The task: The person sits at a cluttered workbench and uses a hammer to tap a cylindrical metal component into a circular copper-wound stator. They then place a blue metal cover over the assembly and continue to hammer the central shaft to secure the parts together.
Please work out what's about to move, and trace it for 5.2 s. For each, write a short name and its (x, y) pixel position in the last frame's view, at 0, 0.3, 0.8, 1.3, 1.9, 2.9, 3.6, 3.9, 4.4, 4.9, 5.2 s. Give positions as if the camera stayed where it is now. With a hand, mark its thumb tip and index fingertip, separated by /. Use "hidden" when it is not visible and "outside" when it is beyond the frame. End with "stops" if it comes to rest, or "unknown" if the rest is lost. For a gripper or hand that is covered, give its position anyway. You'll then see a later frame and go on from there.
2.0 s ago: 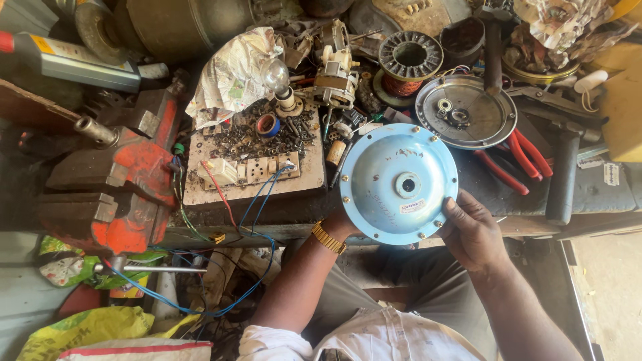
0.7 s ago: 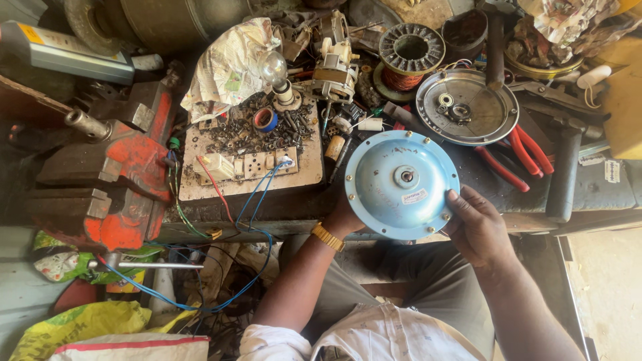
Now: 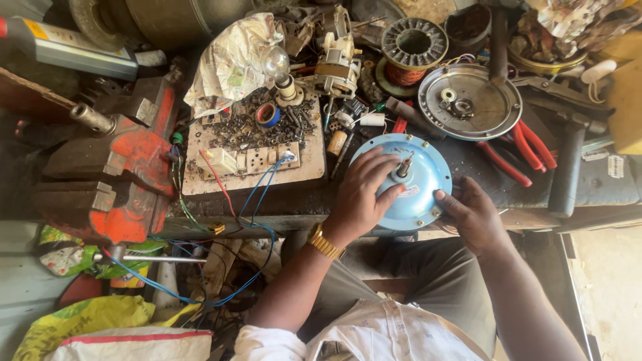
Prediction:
blue metal motor cover: (403, 182) (404, 182) (405, 181) (410, 171) (355, 159) (175, 176) (143, 182) (148, 180) (59, 169) (72, 160) (72, 160)
copper-wound stator with shaft: (403, 170) (403, 170) (404, 171) (411, 160) (370, 188) (173, 170) (131, 179) (137, 178) (40, 160) (56, 150) (56, 150)
cylindrical metal sleeve: (93, 118) (93, 118) (93, 118) (93, 118) (93, 118) (93, 118) (93, 118) (104, 109) (204, 91) (189, 99) (268, 63)
left hand: (402, 185)/(397, 160) (407, 178)/(399, 165) (415, 182)/(401, 172) (411, 179)/(399, 168) (254, 176)/(282, 172) (42, 236)/(76, 206) (9, 204)/(48, 209) (23, 207)/(64, 215) outside (148, 77)/(165, 73) (258, 36)/(265, 27)
right hand: (440, 192)/(440, 180) (437, 196)/(439, 181) (442, 198)/(448, 177) (446, 192)/(448, 185) (372, 150)/(357, 130) (132, 109)/(144, 132) (93, 101)/(88, 88) (75, 110)/(51, 103) (180, 32)/(183, 74) (171, 103)/(157, 59) (317, 100)/(321, 70)

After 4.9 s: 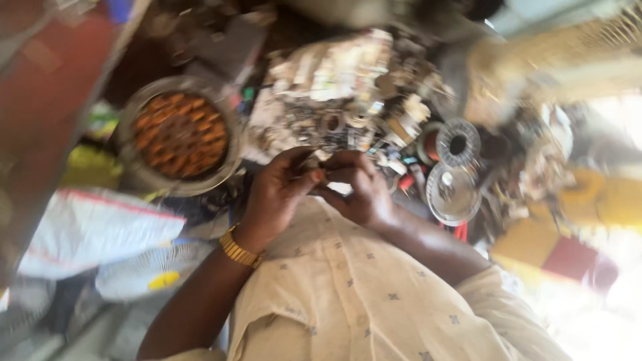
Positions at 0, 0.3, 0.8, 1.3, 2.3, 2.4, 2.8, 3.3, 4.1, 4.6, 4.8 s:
cylindrical metal sleeve: (316, 168) (372, 157) (461, 189) (475, 184) (396, 142) (331, 133) (164, 136) (191, 121) (194, 122) (188, 127) (191, 127)
hammer with dark handle: hidden hidden (524, 165) (507, 162) (433, 203) (424, 186) (401, 244) (262, 148) (192, 126) (184, 137) (188, 138)
left hand: (314, 175)/(315, 153) (387, 166)/(390, 148) (481, 208)/(490, 186) (495, 202)/(505, 179) (401, 169)/(403, 122) (341, 162)/(326, 113) (177, 156)/(118, 125) (199, 139)/(151, 109) (205, 135)/(149, 112) (195, 142)/(158, 119) (197, 142)/(162, 122)
right hand: (315, 190)/(329, 174) (388, 211)/(403, 197) (479, 209)/(500, 207) (487, 168)/(503, 179) (424, 225)/(428, 213) (418, 211)/(417, 199) (395, 227)/(396, 214) (284, 178)/(271, 153) (218, 151)/(207, 115) (213, 163)/(209, 123) (221, 165)/(212, 128)

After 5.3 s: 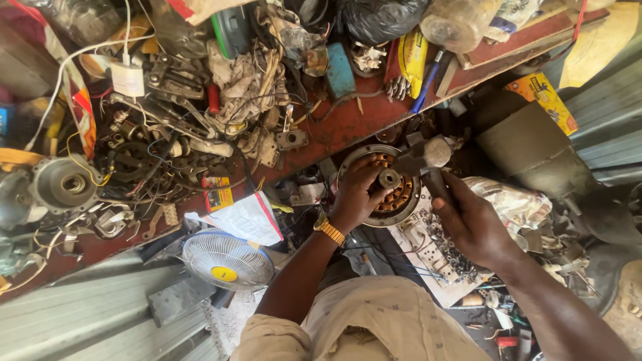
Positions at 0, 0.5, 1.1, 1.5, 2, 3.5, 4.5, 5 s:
hammer with dark handle: (430, 173) (412, 181) (411, 181) (438, 180) (442, 180) (434, 178) (416, 185) (413, 191)
right hand: (437, 203)/(442, 174) (420, 205)/(425, 178) (418, 205)/(421, 178) (438, 209)/(436, 185) (445, 211)/(444, 183) (434, 208)/(438, 177) (421, 209)/(426, 180) (420, 211)/(426, 183)

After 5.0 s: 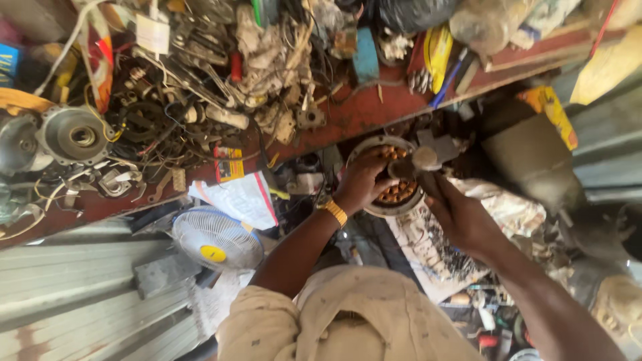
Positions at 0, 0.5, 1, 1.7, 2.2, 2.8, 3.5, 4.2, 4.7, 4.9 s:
cylindrical metal sleeve: (394, 170) (393, 174) (397, 167) (396, 164) (395, 169) (473, 231) (483, 321) outside hidden hidden
hammer with dark handle: (424, 178) (421, 181) (475, 171) (449, 167) (477, 218) outside outside outside hidden hidden
left hand: (397, 179)/(394, 157) (397, 180)/(396, 158) (395, 177)/(393, 153) (396, 179)/(395, 160) (395, 179)/(393, 158) (478, 245)/(483, 227) (486, 336)/(474, 318) outside outside (512, 328)/(510, 315)
right hand: (430, 196)/(438, 170) (426, 198)/(434, 172) (448, 196)/(451, 204) (439, 196)/(442, 176) (465, 242)/(473, 222) outside outside outside outside outside

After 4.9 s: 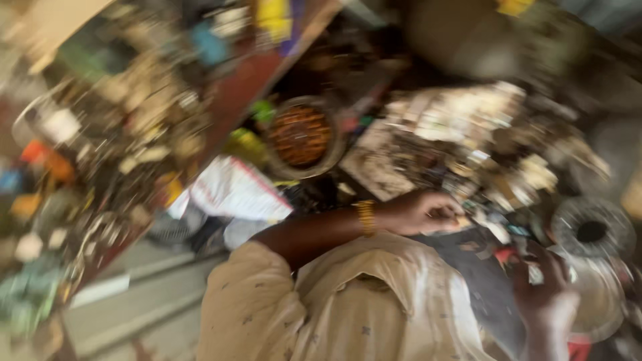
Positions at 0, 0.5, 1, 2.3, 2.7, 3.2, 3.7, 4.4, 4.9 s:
blue metal motor cover: (303, 136) (293, 131) (296, 133) (287, 130) (284, 130) (277, 129) (282, 133) (261, 131) (280, 130)
copper-wound stator with shaft: (301, 135) (289, 131) (291, 133) (285, 128) (280, 129) (273, 127) (280, 132) (260, 128) (279, 127)
hammer with dark handle: hidden hidden hidden (603, 356) outside outside outside hidden hidden
gold metal ring: outside outside outside outside outside outside outside (289, 148) (272, 122)
left hand: (453, 229)/(458, 215) (247, 153)/(249, 149) (264, 145)/(274, 142) (275, 156)/(269, 136) (264, 138)/(272, 128) (243, 139)/(256, 139) (248, 143)/(258, 142) (245, 158)/(254, 141) (258, 128)/(251, 116)
right hand: (517, 256)/(531, 248) (310, 125)/(325, 100) (292, 163)/(256, 120) (582, 342)/(598, 336) (622, 331)/(632, 324) outside outside (310, 191)/(304, 180) (293, 155)/(284, 148)

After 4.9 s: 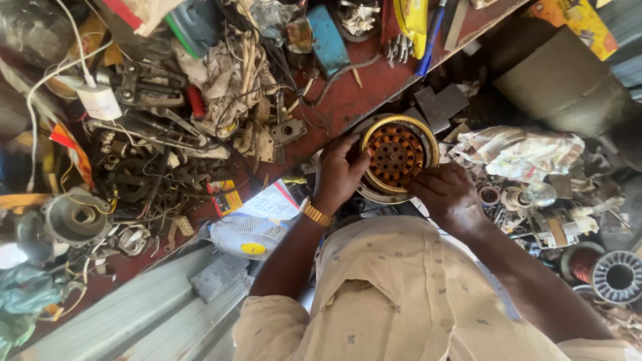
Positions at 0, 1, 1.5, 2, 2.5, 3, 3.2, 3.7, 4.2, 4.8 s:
left hand: (370, 152)/(359, 137) (364, 154)/(357, 141) (365, 153)/(358, 139) (364, 150)/(356, 138) (363, 148)/(357, 139) (360, 149)/(356, 139) (359, 149)/(346, 134) (360, 173)/(355, 161) (362, 173)/(358, 162) (359, 168)/(359, 166)
right hand: (416, 193)/(409, 184) (419, 196)/(401, 186) (413, 200)/(402, 179) (403, 197)/(419, 129) (401, 195)/(417, 131) (399, 194)/(419, 130) (403, 199)/(421, 131) (427, 168)/(428, 142) (428, 167)/(425, 156) (428, 166)/(425, 161)

